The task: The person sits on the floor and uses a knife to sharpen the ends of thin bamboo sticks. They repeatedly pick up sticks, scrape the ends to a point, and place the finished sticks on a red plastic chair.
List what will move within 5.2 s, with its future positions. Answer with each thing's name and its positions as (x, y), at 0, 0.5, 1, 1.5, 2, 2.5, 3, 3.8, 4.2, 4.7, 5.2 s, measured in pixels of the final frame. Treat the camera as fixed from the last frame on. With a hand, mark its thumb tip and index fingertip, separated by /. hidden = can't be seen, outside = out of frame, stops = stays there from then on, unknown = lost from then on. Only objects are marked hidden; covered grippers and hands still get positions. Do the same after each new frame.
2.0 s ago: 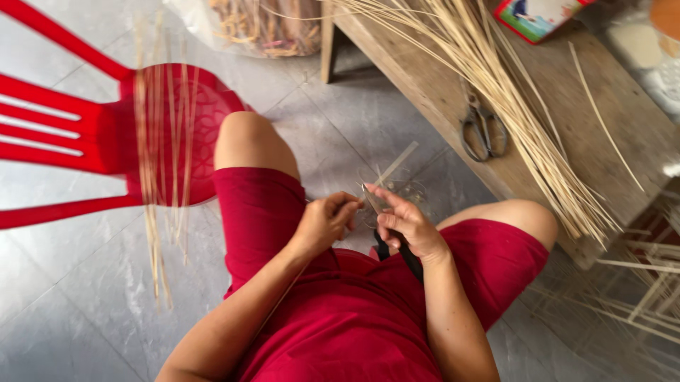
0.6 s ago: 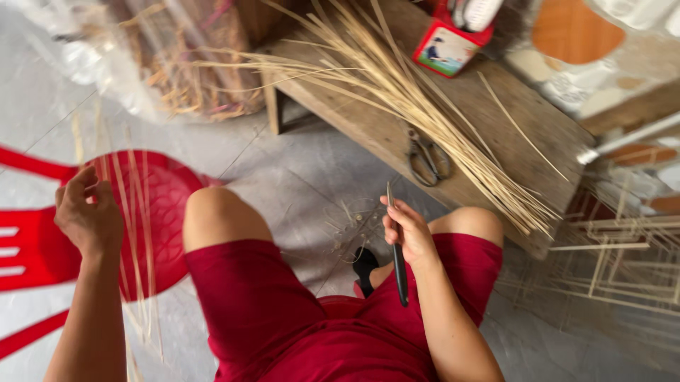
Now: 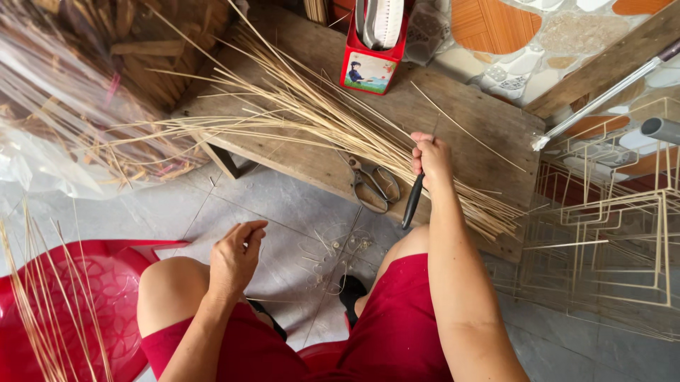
black-handled knife: (421, 175) (424, 164) (450, 164) (440, 158) (339, 229) (375, 321) (370, 343) (359, 344) (454, 276) (374, 330) (387, 316)
thin bamboo stick: (345, 92) (351, 100) (417, 70) (401, 91) (181, 259) (345, 208) (401, 223) (379, 227) (345, 223) (359, 266) (323, 307)
left hand: (260, 230)/(263, 221) (278, 221)/(281, 215) (270, 221)/(273, 216) (262, 223)/(265, 215) (241, 263)/(240, 234) (293, 313)/(303, 303) (308, 346)/(322, 337) (308, 343)/(321, 331) (283, 344)/(301, 338) (290, 355)/(308, 351) (290, 350)/(305, 346)
right hand: (420, 140)/(413, 134) (410, 148)/(414, 146) (437, 130)/(441, 130) (426, 139)/(429, 139) (317, 216)/(314, 210) (378, 301)/(344, 255) (345, 327)/(336, 290) (333, 318)/(330, 302) (460, 234)/(474, 203) (350, 303)/(338, 276) (364, 288)/(352, 269)

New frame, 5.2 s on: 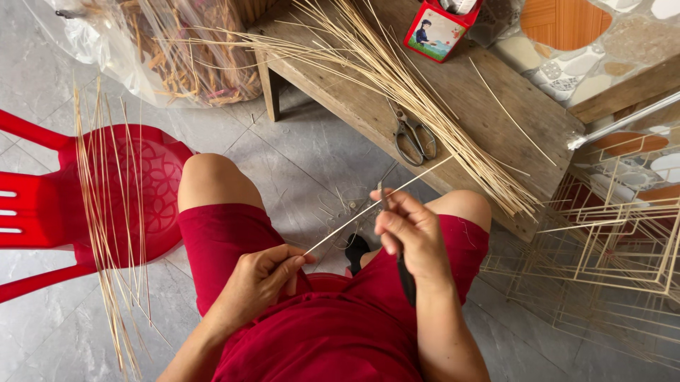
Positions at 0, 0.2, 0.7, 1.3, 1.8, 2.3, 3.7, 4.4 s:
black-handled knife: (397, 244) (426, 229) (371, 268) (412, 233) (389, 247) (377, 248) (387, 245) (362, 253)
thin bamboo stick: (338, 230) (309, 251) (302, 246) (297, 253) (325, 231) (328, 228) (367, 198) (385, 186)
left hand: (302, 255)/(314, 259) (288, 262)/(301, 266) (306, 242)/(318, 245) (299, 248)/(311, 256) (300, 246)/(313, 248) (305, 246)/(318, 244) (316, 238)/(325, 236) (313, 241)/(321, 235)
right hand: (383, 215)/(375, 198) (420, 196)/(414, 181) (351, 242)/(340, 207) (408, 197)/(397, 175) (373, 218)/(364, 195) (357, 220)/(352, 204) (369, 213)/(363, 194) (342, 235)/(338, 217)

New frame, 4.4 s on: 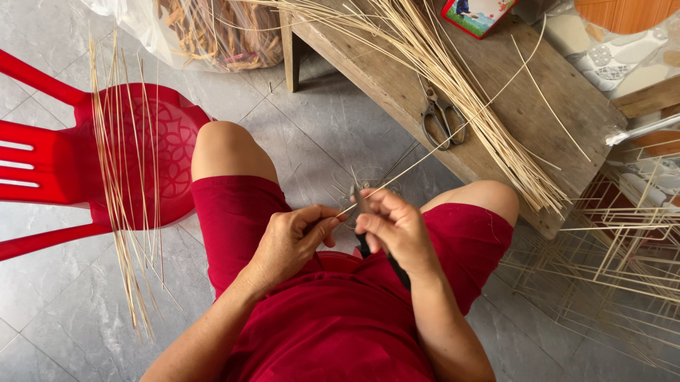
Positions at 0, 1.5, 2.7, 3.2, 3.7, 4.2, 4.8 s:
black-handled knife: (380, 238) (397, 236) (406, 224) (380, 234) (381, 235) (402, 227) (400, 228)
thin bamboo stick: (409, 170) (435, 159) (449, 148) (437, 154) (432, 142) (420, 162) (407, 172)
left hand: (331, 223)/(339, 217) (336, 223)/(342, 218) (326, 216)/(329, 212) (327, 215)/(332, 211) (324, 219)/(334, 221) (304, 228)/(312, 232) (323, 231)/(332, 228)
right hand: (361, 218)/(358, 200) (382, 206)/(379, 188) (392, 190)/(388, 177) (361, 208)/(357, 190) (361, 210)/(358, 192) (387, 193)/(382, 180) (385, 195)/(382, 184)

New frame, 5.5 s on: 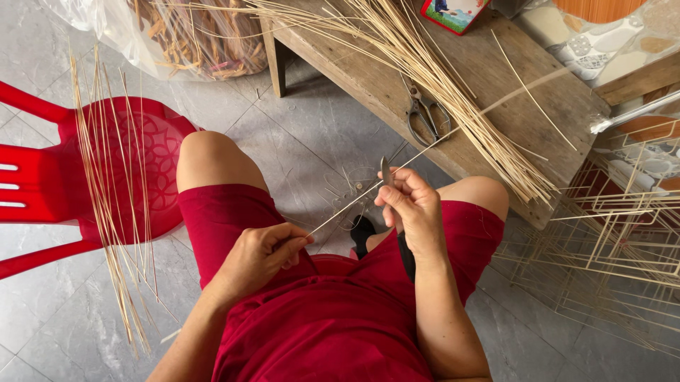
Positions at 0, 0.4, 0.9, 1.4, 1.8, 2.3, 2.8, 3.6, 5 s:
black-handled knife: (398, 221) (375, 232) (389, 227) (386, 226) (390, 224) (414, 213) (418, 212) (394, 230) (469, 137)
thin bamboo stick: (372, 189) (394, 157) (377, 183) (352, 204) (327, 225) (297, 241) (256, 260) (117, 225) hidden
left hand: (306, 239)/(310, 238) (325, 224)/(333, 222) (322, 235)/(327, 227) (314, 242)/(319, 239) (314, 236)/(321, 235) (293, 245)/(300, 245) (272, 250)/(279, 249) (100, 171)/(101, 171) (297, 141)/(299, 138)
right hand: (381, 187)/(378, 177) (355, 201)/(351, 191) (372, 195)/(368, 184) (369, 194)/(367, 184) (374, 191)/(371, 181) (401, 179)/(400, 171) (417, 171)/(415, 163) (379, 188)/(372, 182) (465, 118)/(460, 118)

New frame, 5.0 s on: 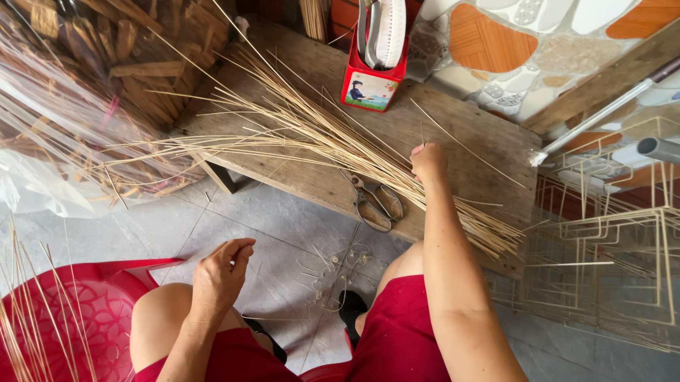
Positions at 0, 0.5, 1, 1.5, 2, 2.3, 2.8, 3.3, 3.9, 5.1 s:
black-handled knife: (425, 170) (422, 169) (436, 157) (633, 317) (412, 360) (397, 358) (540, 270) (395, 381) outside outside
thin bamboo stick: (356, 122) (341, 107) (351, 95) (471, 146) (359, 341) hidden hidden hidden hidden hidden
left hand: (250, 247)/(252, 241) (252, 240)/(253, 235) (249, 238)/(251, 232) (252, 236)/(252, 225) (362, 357)/(362, 346) (315, 344)/(321, 333) (276, 343)/(281, 320) (281, 337)/(282, 310) (326, 362)/(332, 345) (331, 371)/(329, 350)
right hand: (415, 154)/(411, 154) (407, 162)/(409, 163) (420, 143)/(420, 140) (612, 260)/(622, 266) (367, 346)/(369, 346) (370, 336)/(354, 325) (535, 278)/(537, 249) (364, 367)/(352, 358) outside/(376, 352) outside/(321, 365)

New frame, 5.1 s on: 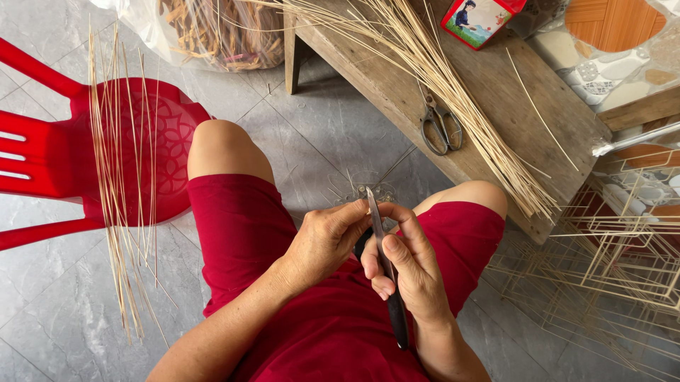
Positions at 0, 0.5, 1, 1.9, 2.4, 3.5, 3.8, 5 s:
black-handled knife: (387, 267) (385, 268) (385, 264) (391, 258) (388, 255) (412, 240) (408, 235) (469, 203)
thin bamboo stick: hidden hidden hidden (368, 212) (402, 172) (426, 183) (399, 197) (330, 241)
left hand: (373, 223)/(379, 205) (371, 221)/(377, 206) (371, 225)/(378, 211) (366, 218)/(368, 208) (336, 249)/(339, 269) (336, 262)/(354, 267) (366, 233)/(373, 251) (299, 267)/(306, 282)
right hand: (392, 234)/(372, 209) (389, 236)/(371, 211) (391, 232)/(375, 215) (393, 220)/(376, 205) (360, 250)/(378, 225) (402, 225)/(405, 198) (389, 228)/(395, 201) (476, 169)/(476, 150)

